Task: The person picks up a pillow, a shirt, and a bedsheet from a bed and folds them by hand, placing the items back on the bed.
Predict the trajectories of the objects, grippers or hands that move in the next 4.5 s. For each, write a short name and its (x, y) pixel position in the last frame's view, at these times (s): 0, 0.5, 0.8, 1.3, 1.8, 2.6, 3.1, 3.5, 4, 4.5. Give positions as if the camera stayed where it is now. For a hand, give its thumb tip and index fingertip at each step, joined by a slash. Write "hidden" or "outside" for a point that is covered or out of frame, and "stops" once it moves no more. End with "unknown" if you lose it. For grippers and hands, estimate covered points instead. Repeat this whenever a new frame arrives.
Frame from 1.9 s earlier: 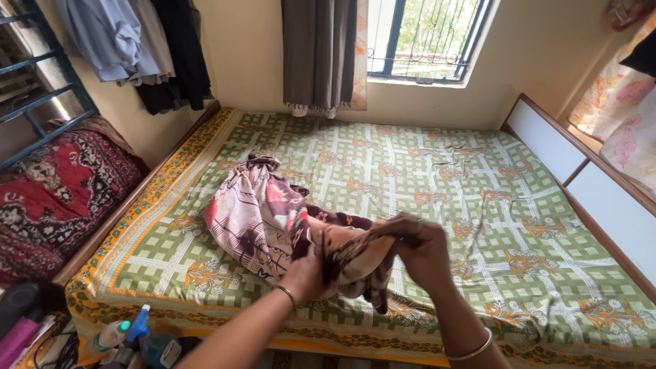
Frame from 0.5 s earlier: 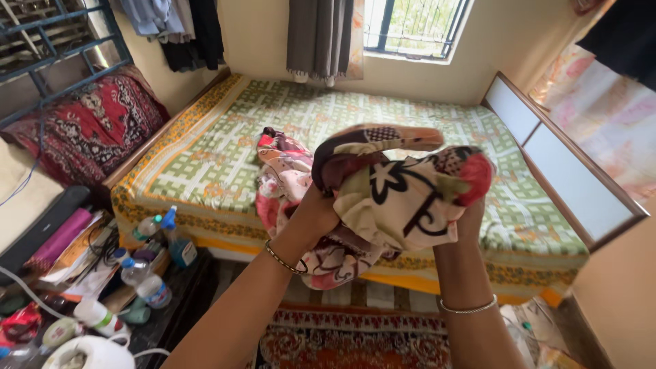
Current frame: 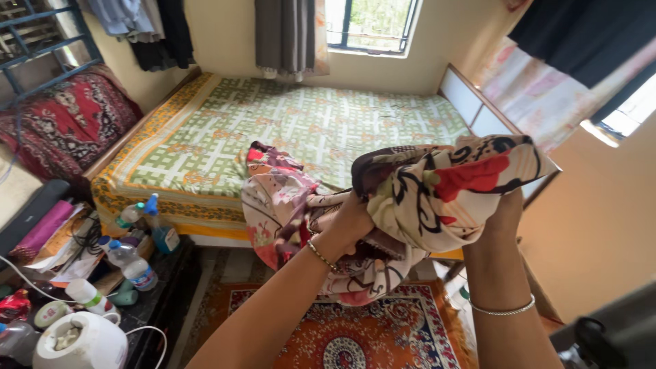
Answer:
peach and maroon floral bedsheet: (395, 210) (538, 319) (505, 351) (327, 292) (307, 328) (351, 348) (356, 354) (358, 355) (365, 366) (366, 365)
left hand: (388, 201)/(390, 188) (543, 298)/(544, 281) (485, 277)/(466, 250) (281, 237)/(284, 237) (302, 275)/(302, 282) (338, 271)/(356, 275) (348, 273)/(367, 282) (368, 313)/(356, 335) (388, 295)/(386, 292) (387, 285)/(382, 283)
right hand: (458, 168)/(461, 152) (623, 270)/(625, 248) (539, 250)/(536, 227) (344, 197)/(337, 179) (340, 210)/(339, 207) (389, 266)/(375, 264) (361, 275)/(363, 274) (379, 270)/(384, 270) (392, 302)/(392, 294) (399, 293)/(393, 284)

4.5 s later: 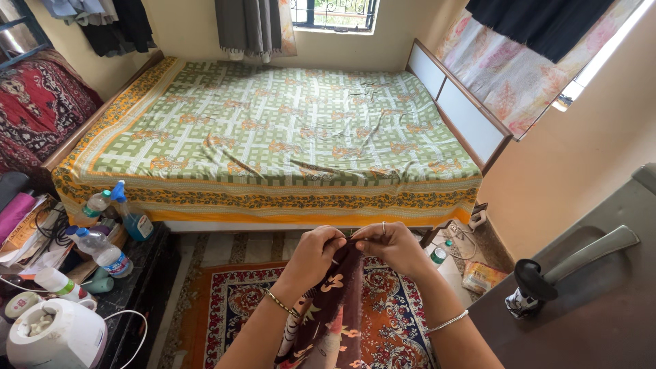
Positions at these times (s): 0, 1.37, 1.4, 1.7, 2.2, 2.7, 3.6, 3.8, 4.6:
peach and maroon floral bedsheet: (328, 313) (342, 300) (343, 300) (344, 299) (362, 296) (364, 294) (317, 268) (312, 272) (321, 270)
left hand: (344, 240)/(341, 239) (326, 265)/(326, 261) (327, 265)/(326, 261) (329, 258)/(328, 249) (349, 278)/(355, 265) (357, 300)/(335, 299) (193, 218)/(179, 220) (200, 215)/(196, 212) (193, 210)/(187, 211)
right hand: (358, 248)/(353, 241) (409, 207)/(405, 203) (411, 208)/(406, 203) (415, 204)/(410, 198) (407, 198)/(403, 190) (422, 192)/(419, 184) (522, 177)/(521, 173) (505, 184)/(506, 182) (492, 195)/(494, 189)

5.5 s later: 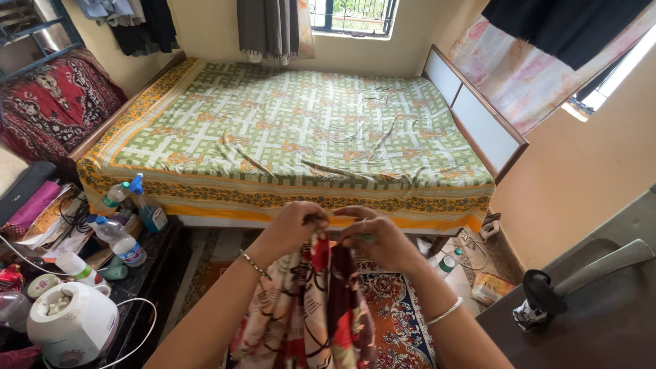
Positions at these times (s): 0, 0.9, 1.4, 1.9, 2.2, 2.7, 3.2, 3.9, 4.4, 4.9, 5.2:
peach and maroon floral bedsheet: (308, 302) (353, 272) (376, 274) (381, 280) (384, 280) (349, 284) (326, 277) (326, 252) (323, 210) (375, 232) (344, 252)
left hand: (323, 221)/(324, 220) (283, 245)/(284, 243) (347, 286)/(344, 269) (352, 279)/(352, 263) (306, 246)/(308, 244) (291, 251)/(274, 249) (245, 217)/(242, 216) (146, 167)/(155, 162) (124, 85)/(125, 92) (281, 182)/(277, 172) (343, 171)/(352, 151)
right hand: (346, 242)/(338, 239) (432, 172)/(430, 165) (419, 162)/(416, 157) (429, 171)/(426, 167) (475, 182)/(471, 177) (460, 178)/(459, 173) (439, 177)/(437, 171) (490, 151)/(487, 144) (523, 79)/(525, 75) (397, 93)/(393, 90) (386, 131)/(383, 128)

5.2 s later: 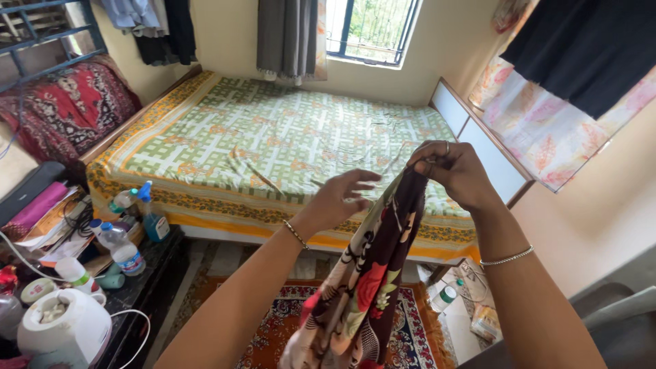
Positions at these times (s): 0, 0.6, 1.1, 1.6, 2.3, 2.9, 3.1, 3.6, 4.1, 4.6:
peach and maroon floral bedsheet: (364, 282) (367, 289) (383, 276) (375, 273) (358, 275) (300, 305) (305, 323) (307, 330) (311, 313) (355, 286)
left hand: (368, 200)/(377, 180) (369, 247)/(361, 239) (290, 266)/(282, 258) (244, 206)/(244, 193) (319, 330)/(310, 330) (313, 241)/(321, 244) (310, 241)/(323, 243) (311, 242)/(321, 244) (282, 267)/(269, 267) (214, 276)/(223, 291)
right hand: (416, 166)/(413, 163) (430, 188)/(425, 185) (518, 155)/(516, 149) (536, 174)/(536, 170) (367, 135)/(367, 131) (333, 221)/(329, 217) (332, 242)/(324, 237) (330, 253)/(321, 243) (346, 239)/(341, 233) (477, 170)/(477, 166)

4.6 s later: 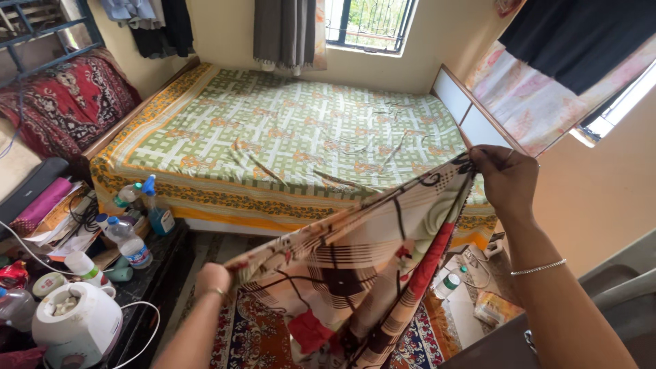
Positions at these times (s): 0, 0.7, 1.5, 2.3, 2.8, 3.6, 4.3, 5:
peach and maroon floral bedsheet: (359, 272) (345, 169) (322, 171) (318, 201) (319, 240) (324, 259) (312, 254) (310, 247)
left hand: (218, 269)/(228, 283) (185, 8)/outside (155, 40)/(166, 32) (185, 102)/(184, 68) (177, 145)/(178, 137) (165, 149)/(172, 154) (218, 221)/(219, 213) (210, 172)/(203, 176)
right hand: (476, 152)/(476, 148) (579, 46)/(575, 50) (499, 62)/(501, 66) (493, 93)/(501, 85) (467, 146)/(468, 138) (471, 204)/(464, 198) (422, 206)/(418, 207) (428, 195)/(426, 193)

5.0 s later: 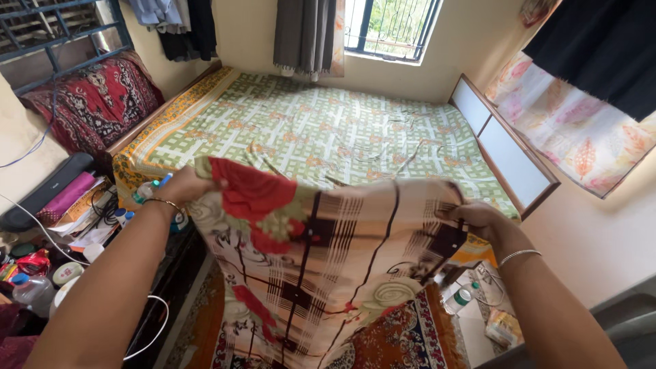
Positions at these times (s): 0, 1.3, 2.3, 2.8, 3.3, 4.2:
peach and maroon floral bedsheet: (318, 261) (320, 269) (303, 226) (316, 201) (336, 139) (354, 46)
left hand: (224, 181)/(217, 184) (207, 166)/(213, 176) (189, 126)/(189, 128) (209, 116)/(218, 105) (226, 55)/(233, 57) outside
right hand: (442, 215)/(441, 212) (460, 183)/(457, 187) (449, 159)/(455, 166) (442, 153)/(443, 143) (445, 91)/(450, 91) outside

